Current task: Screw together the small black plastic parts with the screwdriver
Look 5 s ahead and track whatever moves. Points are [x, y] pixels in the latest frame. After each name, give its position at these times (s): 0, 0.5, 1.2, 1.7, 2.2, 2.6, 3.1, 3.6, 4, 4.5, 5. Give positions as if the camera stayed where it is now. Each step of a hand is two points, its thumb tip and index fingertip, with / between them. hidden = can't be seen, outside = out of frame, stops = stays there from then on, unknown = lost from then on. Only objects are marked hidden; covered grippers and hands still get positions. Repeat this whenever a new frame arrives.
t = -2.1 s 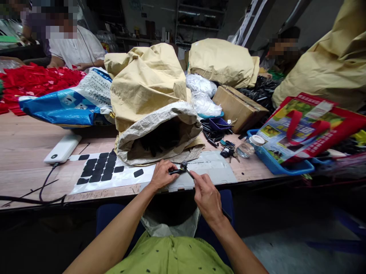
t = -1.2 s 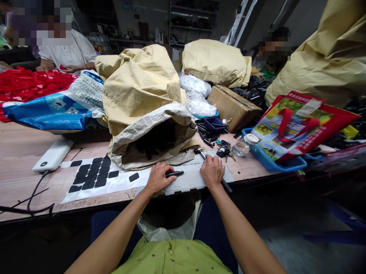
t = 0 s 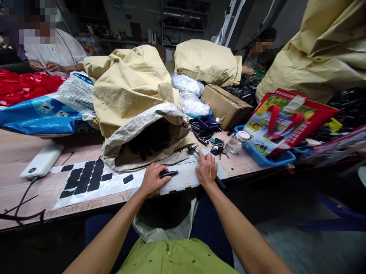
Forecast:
small mallet with black handle: [198, 154] [195, 155] [195, 155] [194, 155] [195, 155] [195, 155] [194, 154] [186, 168] [173, 177] [182, 172] [194, 155]
small black plastic part: hidden hidden hidden hidden [160, 148] [166, 171] [166, 173] [166, 173] stops
left hand: [170, 175]/[168, 173] [172, 180]/[171, 176] [169, 213]/[171, 205] [165, 153]/[165, 151] [162, 153]/[160, 149] [167, 174]/[165, 172] [168, 175]/[166, 171] [167, 176]/[166, 172] [166, 176]/[165, 173] [166, 176]/[165, 173] [169, 177]/[166, 173]
right hand: [201, 159]/[199, 152] [199, 160]/[197, 153] [199, 160]/[198, 153] [199, 160]/[198, 153] [199, 160]/[198, 153] [199, 160]/[198, 153] [198, 159]/[198, 153] [192, 173]/[187, 167] [180, 182]/[175, 174] [187, 177]/[183, 170] [198, 159]/[197, 154]

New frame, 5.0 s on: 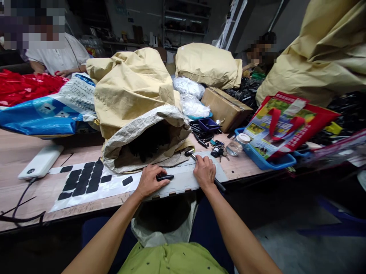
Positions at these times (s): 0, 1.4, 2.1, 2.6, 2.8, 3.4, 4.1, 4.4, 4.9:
small mallet with black handle: [194, 158] [195, 157] [195, 157] [195, 157] [195, 158] [195, 157] [203, 166] [203, 166] [197, 159]

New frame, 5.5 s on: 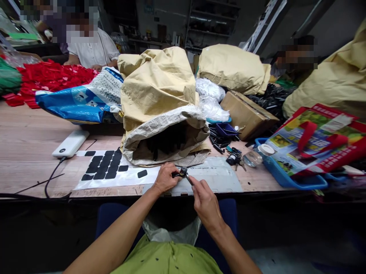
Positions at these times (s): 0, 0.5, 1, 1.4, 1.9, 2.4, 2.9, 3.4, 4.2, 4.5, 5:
small mallet with black handle: [189, 180] [207, 167] [210, 161] [210, 161] [210, 161] [211, 161] [210, 161] [215, 161] [198, 171] [185, 179] [200, 172]
small black plastic part: [178, 174] [182, 175] [181, 172] [190, 217] hidden hidden hidden hidden hidden hidden hidden
left hand: [180, 177]/[180, 175] [182, 179]/[181, 174] [185, 174]/[182, 173] [190, 219]/[193, 213] [186, 218]/[187, 215] [156, 159]/[149, 161] [180, 177]/[179, 173] stops
right hand: [196, 187]/[190, 175] [211, 173]/[209, 165] [213, 166]/[213, 161] [213, 167]/[213, 161] [213, 166]/[213, 160] [213, 166]/[213, 161] [213, 166]/[214, 161] [217, 165]/[214, 160] [201, 176]/[197, 168] [190, 184]/[184, 173] [203, 177]/[199, 167]

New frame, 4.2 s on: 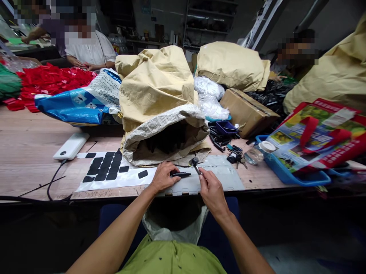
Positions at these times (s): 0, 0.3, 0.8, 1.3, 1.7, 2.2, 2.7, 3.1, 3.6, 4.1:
small mallet with black handle: [198, 170] [185, 179] [200, 171] [218, 174] stops
small black plastic part: [181, 174] [175, 173] [182, 174] [179, 173] [174, 173] [175, 169] [175, 167] [173, 171] [177, 170] [178, 170]
left hand: [179, 178]/[179, 173] [179, 177]/[178, 174] [178, 177]/[179, 174] [181, 177]/[180, 171] [178, 173]/[177, 171] [178, 171]/[178, 169] [176, 171]/[178, 168] [175, 172]/[178, 169] [179, 172]/[181, 169] [179, 173]/[181, 169]
right hand: [202, 175]/[197, 167] [191, 183]/[184, 173] [204, 176]/[199, 166] [187, 177]/[183, 166] [176, 177]/[178, 175] [179, 173]/[178, 172] [174, 169]/[177, 168] [177, 170]/[177, 171] [179, 171]/[182, 170] [178, 172]/[181, 174]

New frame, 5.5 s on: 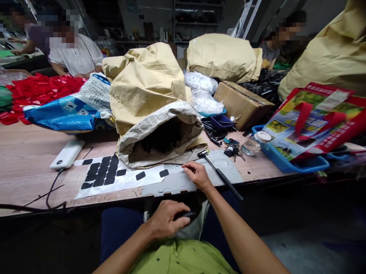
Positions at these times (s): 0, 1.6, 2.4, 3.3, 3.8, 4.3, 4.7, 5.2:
small mallet with black handle: [216, 169] [216, 169] [204, 167] [191, 173] [211, 156] [209, 156] [216, 167] [216, 167]
right hand: [185, 169]/[182, 169] [199, 164]/[195, 162] [204, 171]/[205, 166] [195, 179]/[190, 165] [215, 163]/[211, 154] [211, 164]/[208, 155] [183, 167]/[179, 168] [180, 167]/[180, 170]

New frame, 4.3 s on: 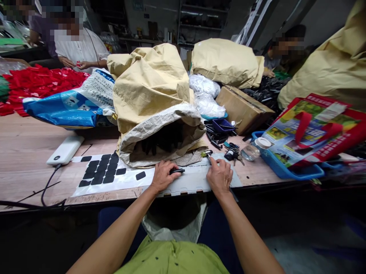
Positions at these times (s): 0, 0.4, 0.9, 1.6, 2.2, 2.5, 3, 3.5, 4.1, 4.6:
small mallet with black handle: [210, 159] [217, 170] stops
right hand: [212, 167]/[210, 157] [184, 169]/[180, 169] [181, 168]/[181, 172] [181, 171]/[181, 170] [182, 171]/[181, 170] [182, 171]/[182, 172] [180, 172]/[182, 175] [180, 171]/[182, 178] stops

